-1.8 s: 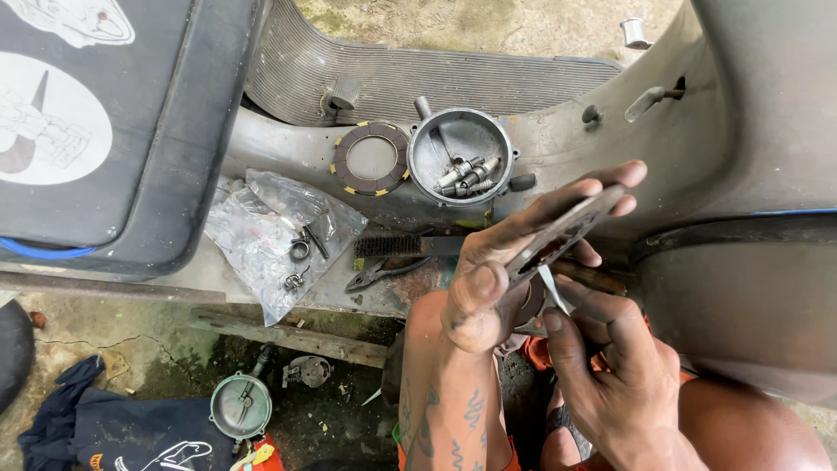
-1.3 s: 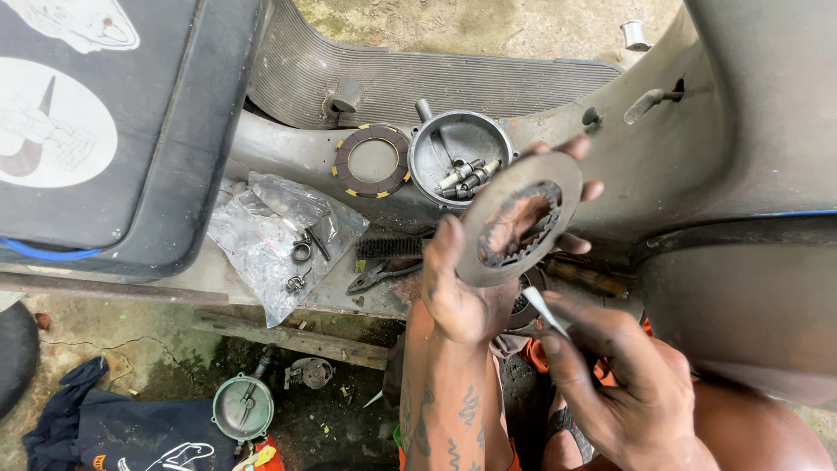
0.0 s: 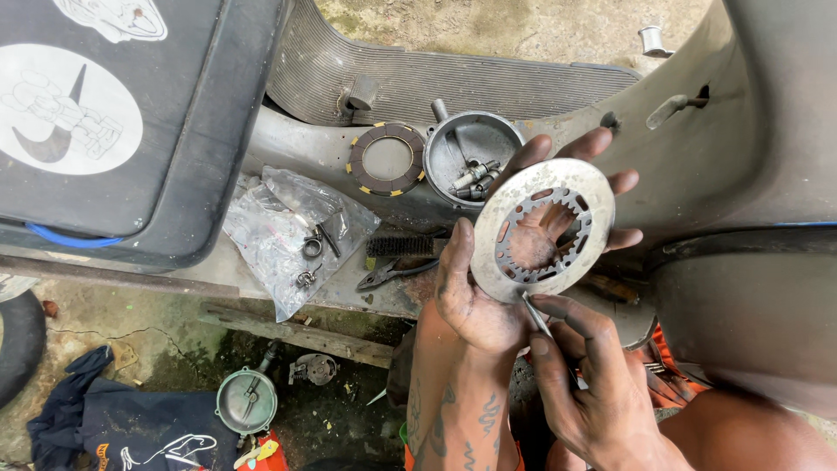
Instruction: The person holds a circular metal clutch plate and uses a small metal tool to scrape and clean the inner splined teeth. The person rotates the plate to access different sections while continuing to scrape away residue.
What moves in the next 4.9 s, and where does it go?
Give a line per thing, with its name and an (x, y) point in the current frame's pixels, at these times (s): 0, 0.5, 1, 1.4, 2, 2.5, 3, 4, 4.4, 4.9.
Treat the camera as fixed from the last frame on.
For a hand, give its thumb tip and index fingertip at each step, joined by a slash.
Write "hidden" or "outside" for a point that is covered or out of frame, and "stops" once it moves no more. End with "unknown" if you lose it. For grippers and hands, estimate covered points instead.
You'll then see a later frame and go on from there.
steel clutch plate with inner teeth: (543, 232) (537, 232) (532, 232) (548, 239) stops
thin metal scraping tool: (538, 319) (535, 318) (533, 315) (541, 300) (537, 306) (537, 302) (537, 304) (540, 305) (542, 297) (537, 306)
left hand: (469, 218)/(542, 146) (443, 229)/(532, 152) (458, 233)/(522, 149) (484, 244)/(548, 168) (487, 247)/(554, 180) (491, 246)/(562, 180) (490, 245)/(560, 176) (490, 243)/(561, 177) (484, 238)/(550, 168) (494, 243)/(560, 177)
right hand: (540, 345)/(550, 300) (538, 343)/(545, 299) (541, 341)/(545, 297) (555, 326)/(547, 297) (551, 328)/(544, 302) (558, 328)/(551, 302) (554, 327)/(546, 301) stops

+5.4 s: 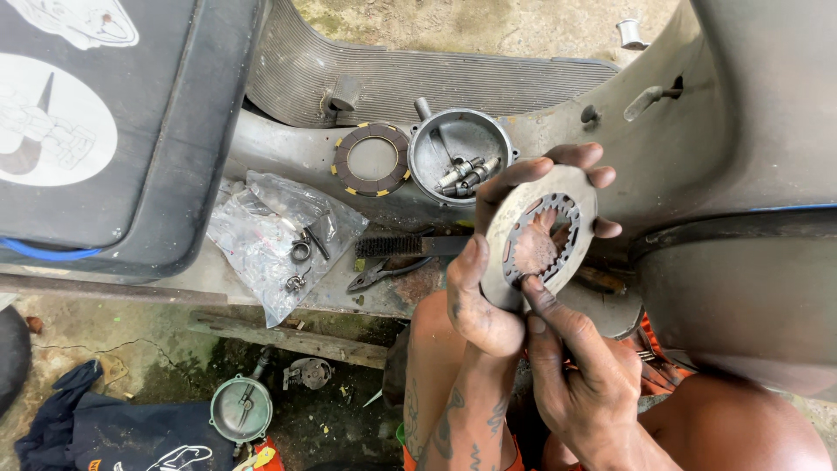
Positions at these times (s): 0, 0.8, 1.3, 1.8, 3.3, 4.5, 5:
steel clutch plate with inner teeth: (539, 238) (539, 237) (541, 239) (547, 240) (533, 237) (556, 233) (587, 217)
thin metal scraping tool: (526, 300) (522, 300) (519, 306) (520, 308) (516, 305) (596, 383) (602, 366)
left hand: (478, 241)/(544, 177) (479, 239)/(547, 175) (481, 242)/(548, 176) (486, 244)/(554, 180) (475, 242)/(535, 171) (499, 240)/(504, 172) (516, 232)/(535, 268)
right hand: (540, 318)/(535, 292) (537, 315)/(534, 293) (530, 320)/(527, 295) (529, 323)/(526, 298) (532, 318)/(526, 294) (603, 278)/(605, 308) (634, 262)/(628, 298)

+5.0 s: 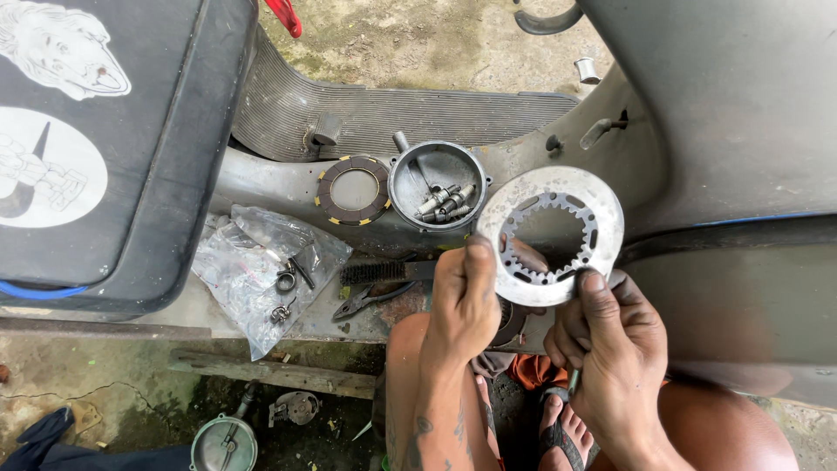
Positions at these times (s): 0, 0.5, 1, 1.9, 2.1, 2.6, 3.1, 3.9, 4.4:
steel clutch plate with inner teeth: (549, 237) (531, 250) (492, 251) (480, 257) (477, 257) (465, 264) stops
thin metal scraping tool: (574, 375) (603, 269) (598, 277) (482, 318) (483, 314) (476, 319) (480, 312) stops
left hand: (485, 253)/(506, 286) (410, 249)/(504, 214) (410, 246)/(508, 175) (413, 273)/(461, 210) (416, 282)/(455, 216) (406, 292)/(439, 230) unknown
right hand: (595, 276)/(593, 310) (588, 281)/(588, 313) (590, 293)/(590, 267) (503, 348)/(494, 321) (507, 349)/(493, 321) (498, 351)/(489, 327) stops

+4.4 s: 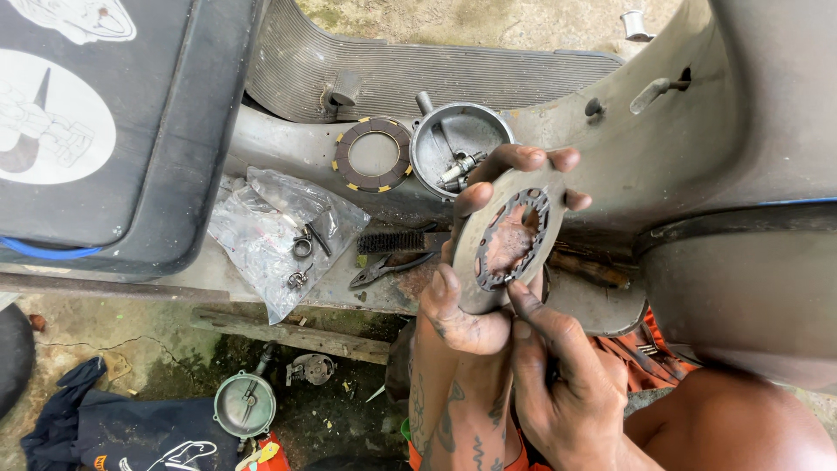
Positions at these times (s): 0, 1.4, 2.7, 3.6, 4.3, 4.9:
steel clutch plate with inner teeth: (509, 237) (510, 237) (487, 221) (499, 232) hidden hidden
left hand: (442, 269)/(484, 198) (441, 267)/(486, 195) (407, 245)/(443, 168) (426, 259)/(462, 188) unknown

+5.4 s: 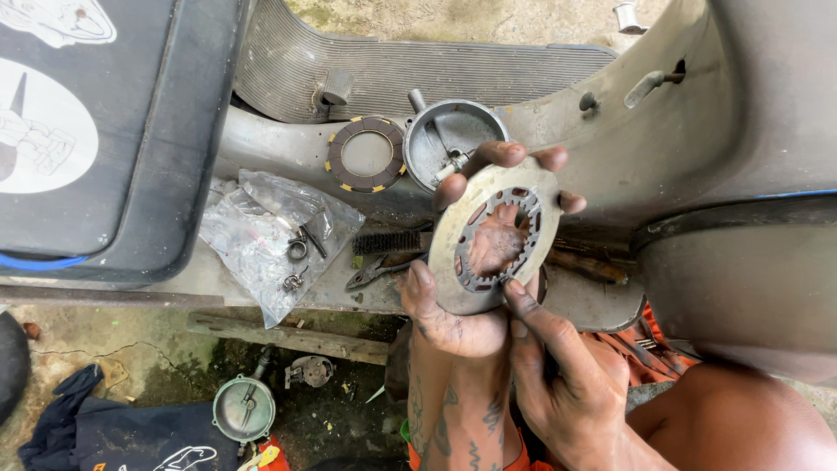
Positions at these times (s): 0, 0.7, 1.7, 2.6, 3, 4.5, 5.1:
steel clutch plate with inner teeth: (494, 237) (501, 241) hidden (515, 229) (519, 223) (521, 236) (519, 234)
thin metal scraping tool: (505, 285) (512, 287) (515, 288) (524, 289) (505, 303) (499, 294) (500, 288)
right hand: (524, 318)/(517, 295) (526, 314)/(521, 294) (537, 317)/(529, 297) (539, 314)/(540, 276) (507, 345)/(515, 266) (528, 324)/(513, 296) (525, 324)/(513, 293)

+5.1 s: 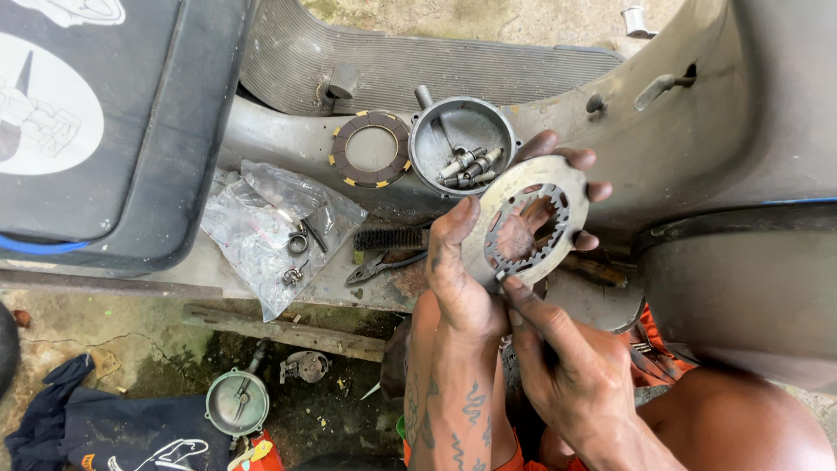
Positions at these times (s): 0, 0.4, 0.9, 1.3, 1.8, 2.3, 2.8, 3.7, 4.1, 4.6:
steel clutch plate with inner teeth: (524, 225) (531, 224) (530, 226) (533, 225) (536, 228) (534, 227) (529, 224) (538, 225) (525, 239) (590, 236)
thin metal scraping tool: (502, 280) (512, 277) (512, 277) (514, 277) (517, 278) (514, 283) (511, 283) (527, 262) (640, 254) (677, 261)
left hand: (473, 202)/(554, 140) (479, 211)/(552, 140) (478, 214)/(553, 139) (481, 215)/(553, 139) (485, 222)/(557, 142) (484, 218)/(553, 141) (481, 214)/(551, 137) (483, 209)/(553, 137) (447, 204)/(533, 148) (465, 211)/(564, 170)
right hand: (526, 316)/(515, 286) (528, 310)/(521, 285) (532, 308)/(523, 285) (533, 309)/(527, 286) (535, 307)/(528, 287) (530, 311)/(526, 289) (531, 308)/(525, 285) (540, 295)/(540, 258) (631, 272)/(625, 254) (653, 267)/(647, 298)

